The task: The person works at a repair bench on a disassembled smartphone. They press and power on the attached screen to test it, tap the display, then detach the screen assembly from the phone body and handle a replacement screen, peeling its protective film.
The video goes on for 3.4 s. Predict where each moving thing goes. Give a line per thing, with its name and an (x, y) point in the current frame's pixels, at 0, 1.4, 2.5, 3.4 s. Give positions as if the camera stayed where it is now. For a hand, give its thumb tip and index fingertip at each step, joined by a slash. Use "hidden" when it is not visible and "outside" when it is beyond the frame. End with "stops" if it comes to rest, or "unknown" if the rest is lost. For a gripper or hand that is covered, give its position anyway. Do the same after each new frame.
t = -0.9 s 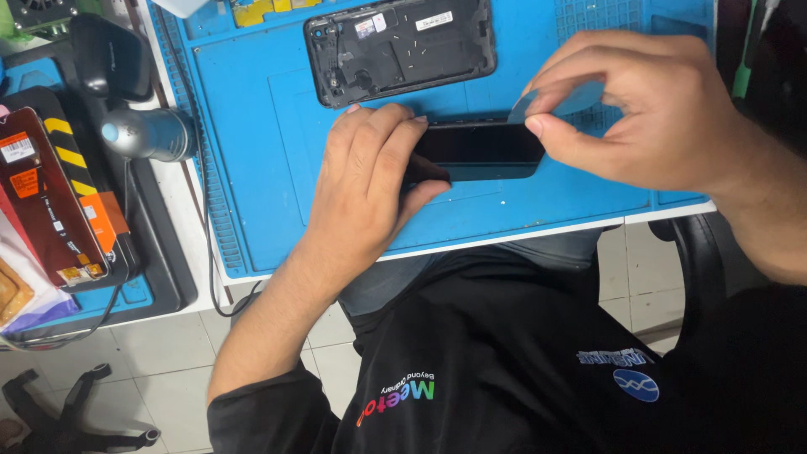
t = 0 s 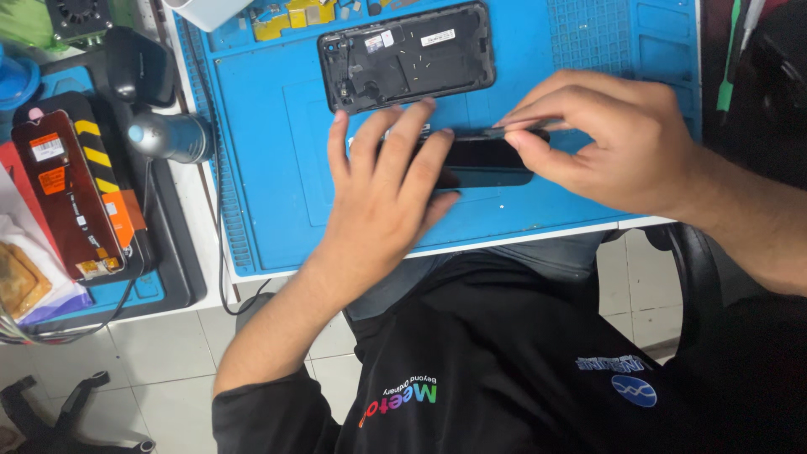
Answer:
smartphone with black screen: (462, 158) (437, 165) (435, 167) (431, 141)
thin metal pry card: (532, 124) (564, 100) (522, 188) (516, 141)
left hand: (451, 199)/(443, 139) (501, 195)/(477, 137) (508, 188)/(425, 172) (501, 167)/(419, 148)
right hand: (511, 137)/(517, 125) (546, 150)/(550, 131) (485, 187)/(493, 171) (493, 155)/(513, 143)

